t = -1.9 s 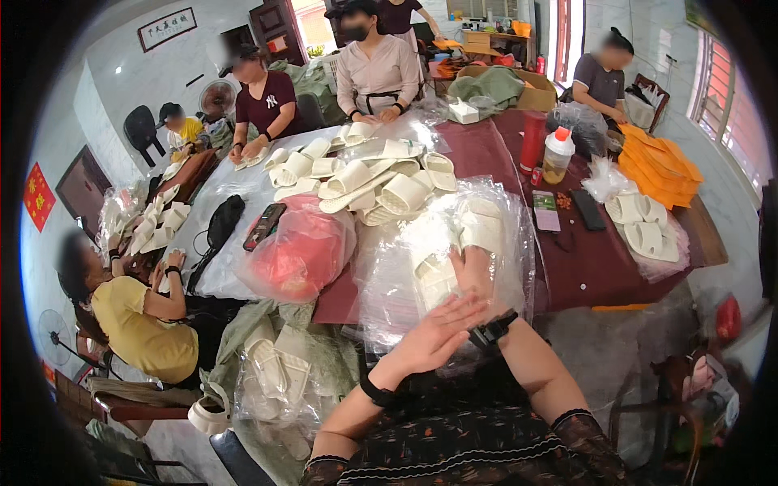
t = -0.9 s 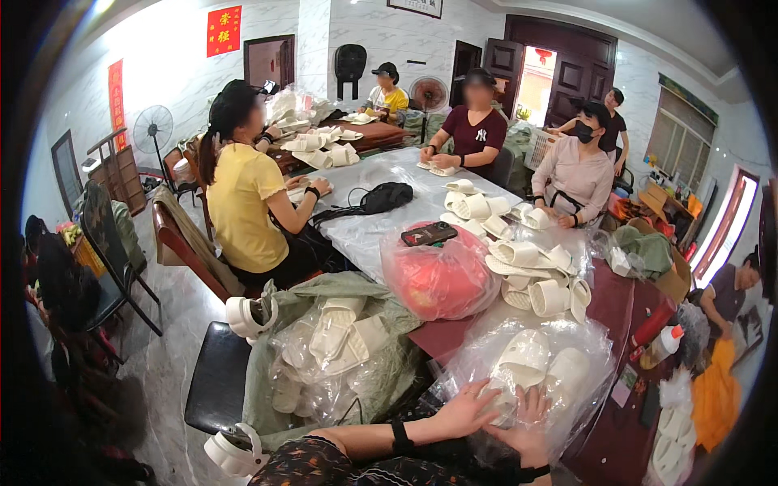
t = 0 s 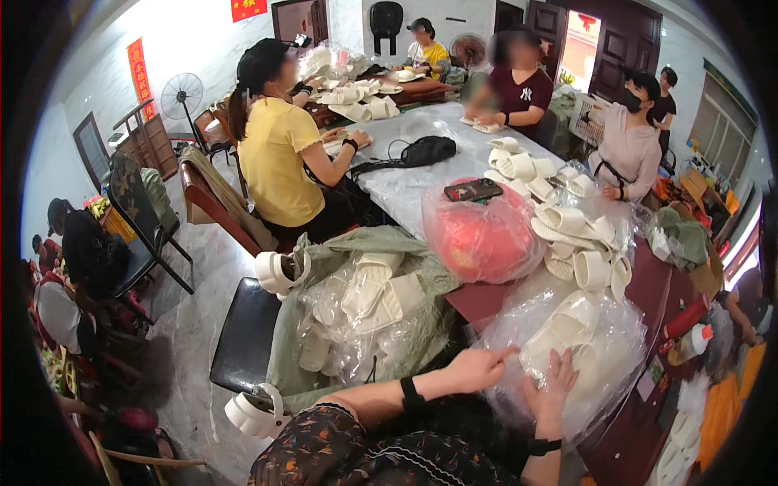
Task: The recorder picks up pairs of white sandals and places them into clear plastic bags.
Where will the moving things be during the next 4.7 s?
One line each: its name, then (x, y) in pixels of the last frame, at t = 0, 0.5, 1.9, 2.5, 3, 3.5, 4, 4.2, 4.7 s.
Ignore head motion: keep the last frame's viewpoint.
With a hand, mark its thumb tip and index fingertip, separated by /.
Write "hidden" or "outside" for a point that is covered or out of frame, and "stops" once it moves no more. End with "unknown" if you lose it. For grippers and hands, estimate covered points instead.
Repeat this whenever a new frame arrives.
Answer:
pair of white sandals: (569, 345) (572, 345) (577, 352) (577, 352) (577, 352) (577, 352) (575, 350) (582, 350) (580, 360)
clear plastic bag: (564, 350) (567, 350) (576, 359) (575, 358) (572, 358) (579, 354) (576, 353) (581, 355) (580, 361)
left hand: (499, 369)/(510, 353) (534, 375)/(539, 339) (499, 375)/(523, 362) (507, 378)/(519, 373) (518, 356)/(516, 354) (518, 355)/(519, 343) (523, 354)/(521, 337) (531, 359)/(524, 329) (537, 356)/(533, 354)
right hand: (528, 379)/(555, 353) (538, 407)/(554, 381) (571, 438)/(587, 413) (562, 437)/(571, 426) (588, 410)/(579, 418) (556, 401)/(567, 389) stops

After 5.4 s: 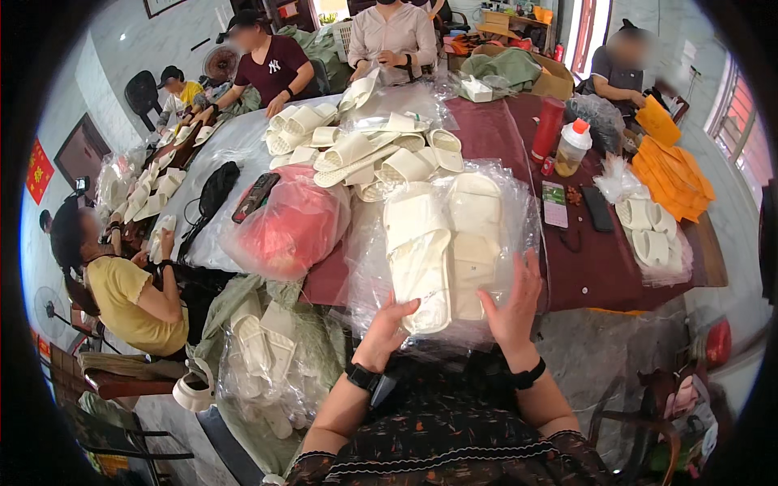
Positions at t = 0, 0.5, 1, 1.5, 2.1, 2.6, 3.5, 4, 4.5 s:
pair of white sandals: (442, 250) (430, 247) (289, 284) (270, 365) (272, 366) (232, 369) stops
clear plastic bag: (445, 255) (425, 251) (292, 287) (276, 370) (278, 369) (203, 373) stops
pair of white sandals: (362, 148) (362, 148) (362, 148) (362, 148) (362, 148) (362, 148) (370, 145) (334, 115) (419, 146)
left hand: (417, 302)/(414, 281) (426, 310)/(426, 290) (296, 342)/(289, 324) (255, 401)/(226, 391) (321, 391)/(300, 359) (336, 288)/(326, 251) (351, 178)/(339, 158) (332, 157)/(315, 146) (375, 186)/(382, 162)
right hand: (492, 286)/(515, 256) (455, 298)/(462, 269) (474, 282)/(477, 261) (467, 291)/(472, 268) (469, 295)/(474, 273) (462, 294)/(468, 273) (467, 296)/(473, 274) stops

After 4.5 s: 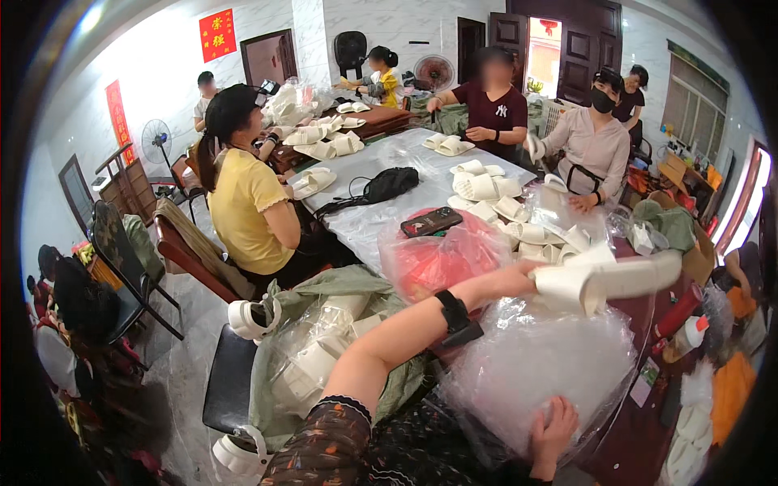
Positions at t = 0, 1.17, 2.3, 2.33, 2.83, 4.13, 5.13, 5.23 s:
pair of white sandals: (593, 278) (539, 375) (557, 363) (557, 362) (556, 362) (564, 390) (566, 400) (569, 402)
left hand: (548, 292)/(563, 274) (504, 355)/(515, 351) (533, 335)/(545, 316) (531, 332)/(541, 309) (521, 394)/(527, 346) (517, 403)/(533, 358) (531, 412)/(538, 362) (529, 416)/(538, 363)
right hand: (540, 416)/(557, 402) (576, 431)/(583, 419) (572, 373)/(590, 357) (571, 375)/(588, 358) (569, 374)/(578, 352) (575, 389)/(580, 399) (570, 406)/(577, 416) (575, 406)/(578, 418)

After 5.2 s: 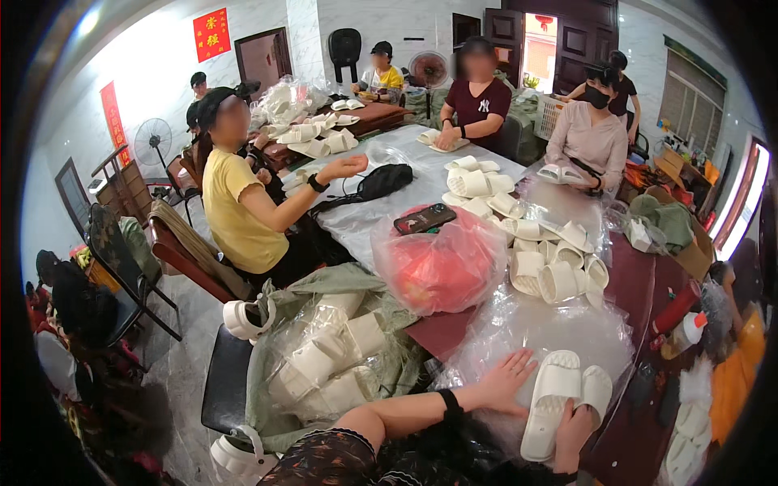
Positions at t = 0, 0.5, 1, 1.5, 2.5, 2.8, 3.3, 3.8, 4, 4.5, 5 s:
pair of white sandals: (565, 399) (592, 419) (607, 442) (606, 462) (581, 465) (606, 471) outside (569, 391) (558, 397) (612, 398) (574, 399)
clear plastic bag: (535, 360) (535, 360) (535, 360) (559, 375) (583, 381) (603, 324) (636, 436) (538, 347) (560, 345) (547, 361) (548, 354)
left hand: (525, 413)/(533, 359) (512, 432)/(546, 401) (521, 425)/(545, 392) (534, 430)/(554, 396) (576, 338)/(575, 359) (558, 271)/(577, 288) (600, 416)/(606, 441) (554, 279)/(556, 295) (555, 287)/(556, 265) (525, 378)/(539, 348) (519, 399)/(535, 368)
right hand: (572, 402)/(575, 414) (605, 429)/(603, 433) (613, 458)/(614, 453) (612, 474)/(607, 469) (580, 482)/(588, 470) (608, 484)/(621, 467) (611, 469)/(621, 459) (575, 396)/(577, 405) (562, 396)/(563, 406) (617, 406)/(615, 414) (580, 408)/(583, 409)

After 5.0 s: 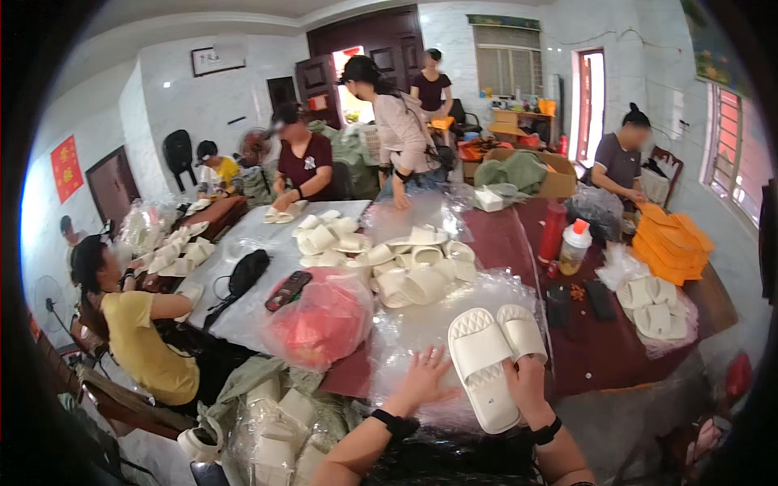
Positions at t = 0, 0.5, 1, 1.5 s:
pair of white sandals: (496, 357) (419, 358) (499, 365) (498, 366)
clear plastic bag: (444, 340) (481, 334) (444, 345) (442, 349)
left hand: (455, 387)/(451, 356) (444, 399)/(439, 371) (454, 406)/(452, 363) (452, 403)/(455, 375)
right hand: (507, 360)/(511, 359) (425, 370)/(434, 371) (497, 361)/(509, 366) (497, 362)/(508, 369)

